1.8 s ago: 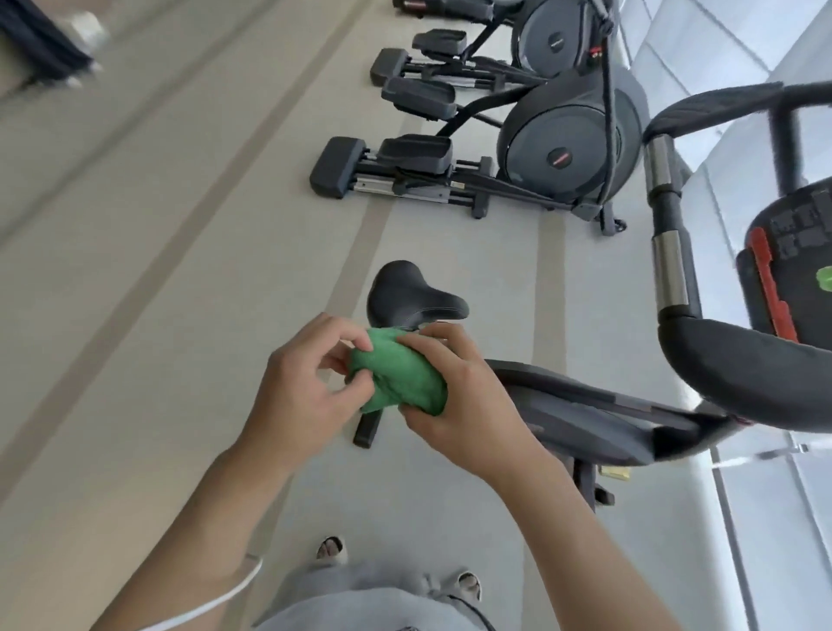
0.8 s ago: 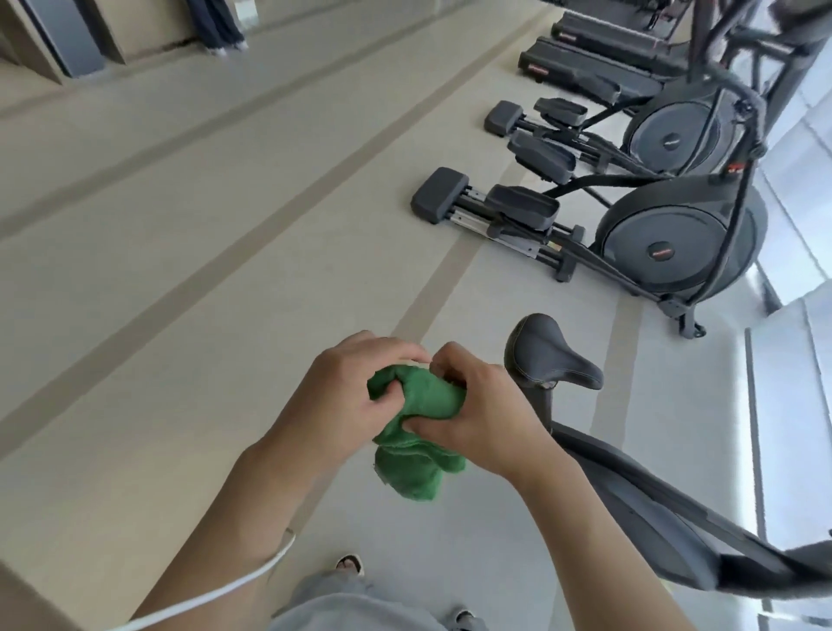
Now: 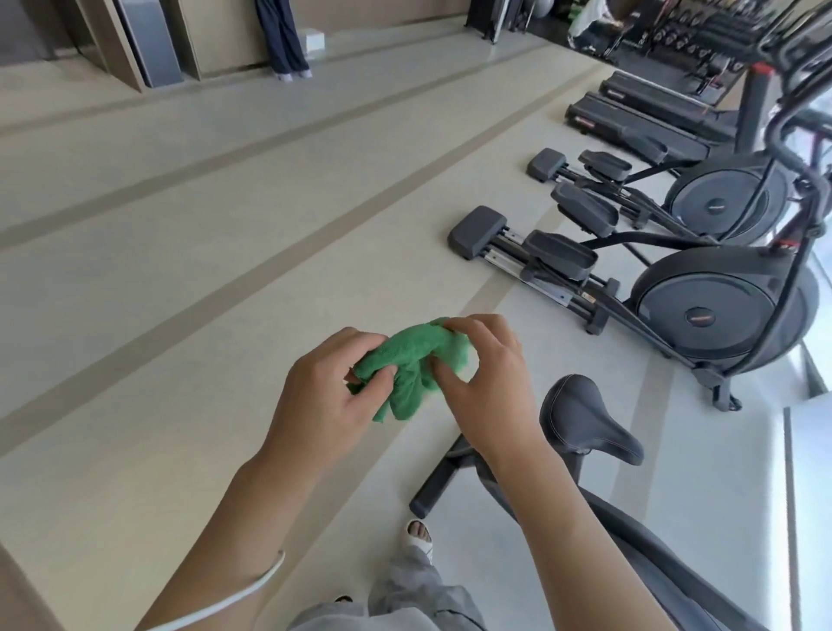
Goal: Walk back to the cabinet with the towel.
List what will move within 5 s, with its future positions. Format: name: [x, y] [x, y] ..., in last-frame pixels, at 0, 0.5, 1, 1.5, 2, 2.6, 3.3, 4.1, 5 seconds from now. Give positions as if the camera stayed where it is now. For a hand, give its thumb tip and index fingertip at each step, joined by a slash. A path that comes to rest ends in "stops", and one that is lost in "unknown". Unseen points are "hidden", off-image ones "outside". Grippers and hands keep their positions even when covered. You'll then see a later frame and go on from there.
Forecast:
green towel: [410, 364] [463, 300] [468, 235] [402, 174] [316, 133] [328, 77] [330, 57] [235, 8] outside
left hand: [383, 368]/[390, 358] [455, 301]/[462, 280] [362, 238]/[360, 219] [287, 174]/[277, 146] [206, 130]/[195, 109] [245, 81]/[234, 64] [259, 51]/[251, 39] [168, 6]/outside outside
right hand: [434, 360]/[439, 325] [471, 314]/[468, 282] [474, 238]/[476, 213] [407, 177]/[408, 155] [321, 135]/[322, 113] [333, 81]/[330, 64] [334, 61]/[332, 46] [240, 11]/outside outside

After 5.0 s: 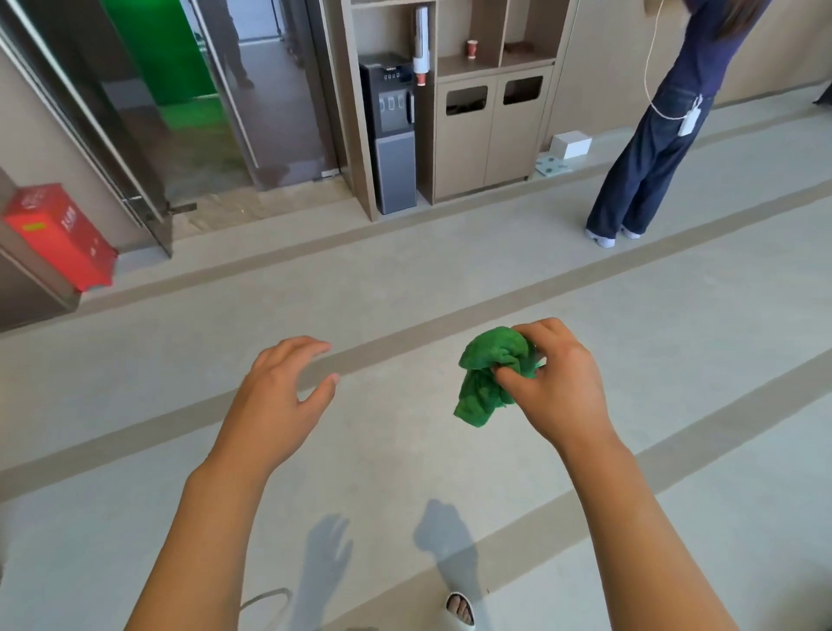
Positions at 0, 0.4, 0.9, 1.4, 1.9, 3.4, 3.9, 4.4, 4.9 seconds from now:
green towel: [493, 371] [513, 305] [448, 229] [389, 182] [414, 150] [419, 87] [419, 77] [438, 58] [435, 56]
left hand: [330, 375]/[331, 350] [368, 301]/[368, 281] [330, 215]/[331, 200] [290, 181]/[291, 171] [334, 146]/[334, 139] [373, 79]/[374, 78] [376, 76]/[378, 70] [403, 60]/[404, 55] [410, 54]/[410, 50]
right hand: [503, 370]/[503, 348] [520, 304]/[521, 284] [455, 229]/[452, 210] [397, 183]/[392, 165] [419, 149]/[417, 135] [424, 86]/[424, 76] [423, 77]/[422, 67] [441, 58]/[440, 50] [437, 55]/[438, 49]

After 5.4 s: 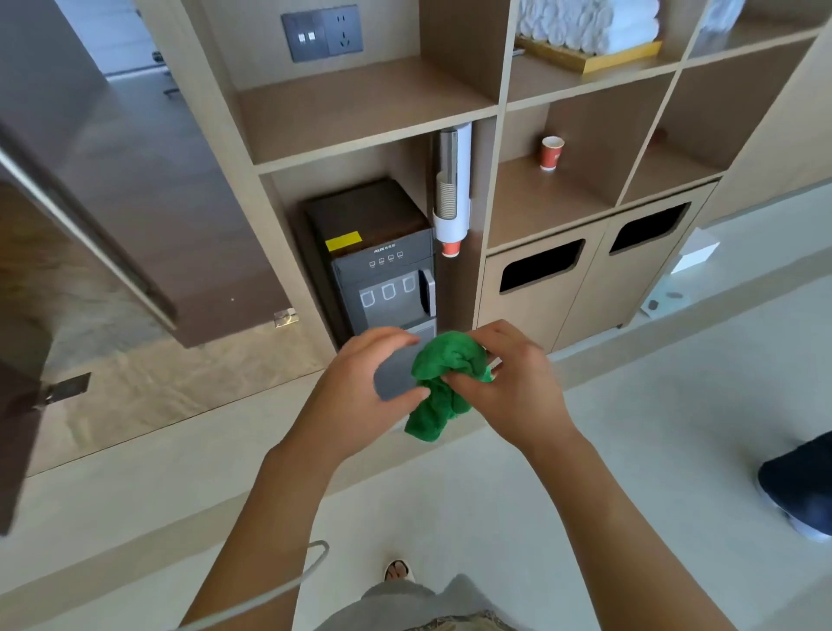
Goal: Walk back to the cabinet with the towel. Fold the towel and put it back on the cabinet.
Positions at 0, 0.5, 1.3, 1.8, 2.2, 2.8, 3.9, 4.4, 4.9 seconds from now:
green towel: [445, 380] [385, 295] [395, 112] [379, 79] [363, 79] [347, 102] [361, 77] [351, 88] [361, 75]
left hand: [426, 389]/[418, 340] [385, 294]/[385, 264] [392, 97]/[377, 76] [376, 76]/[361, 45] [319, 69]/[324, 43] [341, 110]/[336, 93] [317, 41]/[321, 36] [319, 83]/[336, 69] [318, 59]/[322, 53]
right hand: [450, 375]/[455, 350] [386, 290]/[393, 268] [410, 115]/[415, 93] [389, 89]/[389, 82] [382, 35]/[388, 38] [361, 98]/[356, 93] [388, 46]/[386, 40] [342, 96]/[346, 81] [365, 28]/[355, 18]

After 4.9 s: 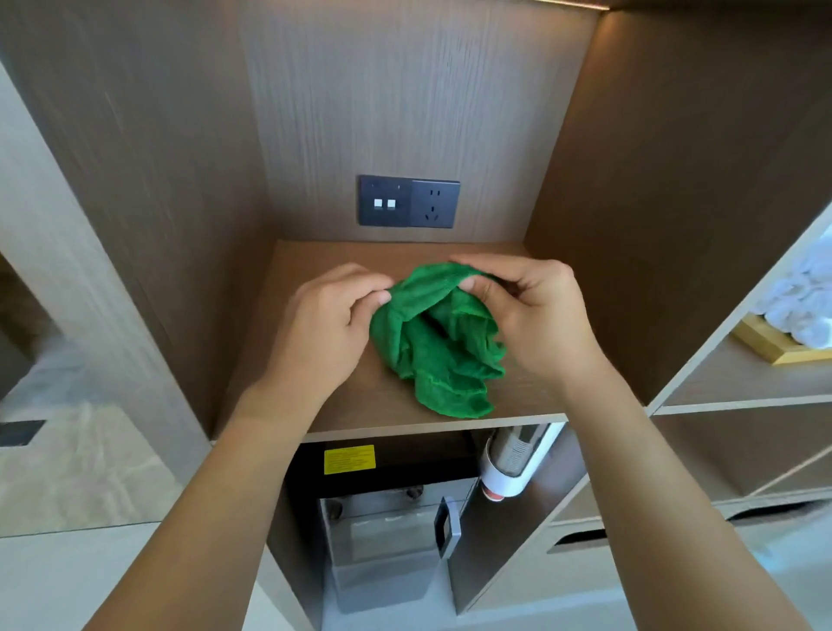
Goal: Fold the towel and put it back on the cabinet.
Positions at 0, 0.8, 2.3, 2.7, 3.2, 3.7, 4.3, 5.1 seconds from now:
green towel: [439, 336] [441, 356] [453, 417] [444, 407] [423, 391] [439, 376] [439, 352] [443, 328]
left hand: [378, 291]/[388, 281] [447, 327]/[443, 300] [378, 386]/[402, 366] [381, 372]/[392, 344] [352, 362]/[373, 352] [359, 323]/[384, 309] [401, 339]/[406, 310] [410, 350]/[419, 343]
right hand: [469, 278]/[456, 258] [471, 333]/[473, 314] [535, 387]/[522, 352] [521, 362]/[508, 337] [480, 359]/[462, 333] [477, 323]/[470, 297] [470, 339]/[461, 306] [487, 344]/[476, 343]

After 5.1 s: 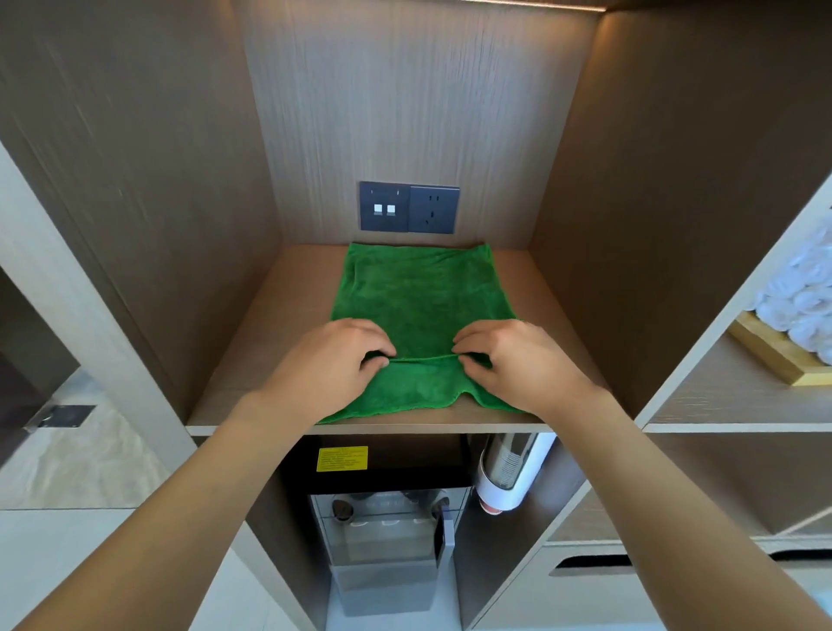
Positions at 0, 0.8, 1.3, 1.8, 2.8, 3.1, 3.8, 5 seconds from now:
green towel: [421, 332] [424, 336] [424, 339] [425, 337] [429, 424] [476, 400] [411, 411] [411, 416]
left hand: [386, 352]/[397, 346] [334, 343]/[353, 332] [324, 364]/[346, 360] [397, 335]/[396, 304] [414, 425]/[416, 368] [469, 426]/[461, 367] [383, 414]/[394, 368] [365, 445]/[363, 394]
right hand: [465, 350]/[455, 349] [523, 349]/[506, 341] [561, 357]/[547, 351] [468, 335]/[470, 306] [439, 441]/[448, 379] [477, 416]/[497, 366] [462, 416]/[458, 381] [464, 440]/[471, 365]

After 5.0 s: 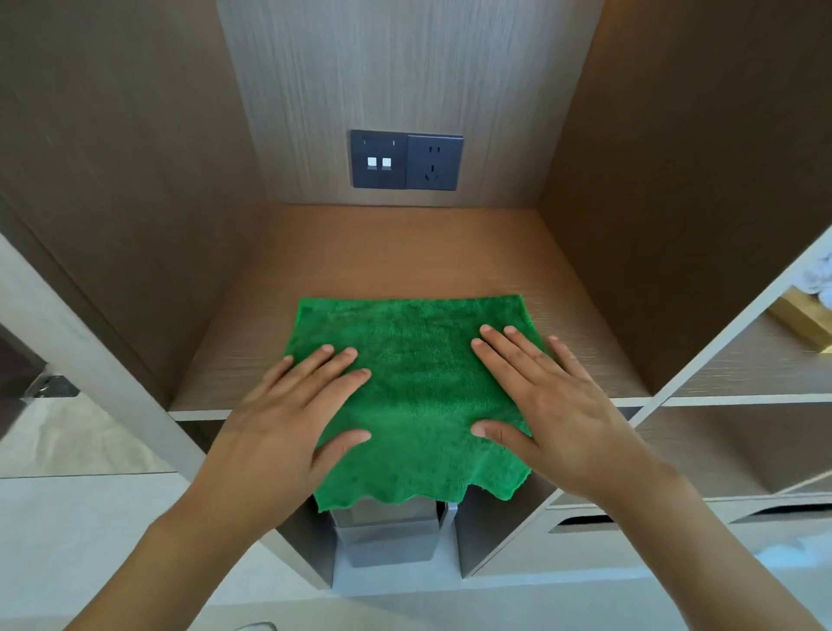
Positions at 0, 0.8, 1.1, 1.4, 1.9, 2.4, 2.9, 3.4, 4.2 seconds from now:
green towel: [416, 394] [423, 388] [425, 371] [410, 351] [404, 350] [422, 353] [424, 366] [425, 380] [424, 396]
left hand: [367, 429]/[362, 372] [354, 405]/[364, 381] [302, 325]/[306, 314] [307, 277]/[318, 250] [358, 360]/[372, 340] [390, 344]/[404, 319] [391, 362]/[396, 324] [389, 388]/[396, 337] [377, 402]/[372, 388]
right hand: [474, 421]/[481, 338] [502, 399]/[496, 366] [566, 310]/[545, 292] [517, 282]/[502, 252] [476, 311]/[458, 281] [452, 335]/[434, 307] [473, 360]/[448, 323] [468, 375]/[451, 331] [485, 397]/[479, 374]

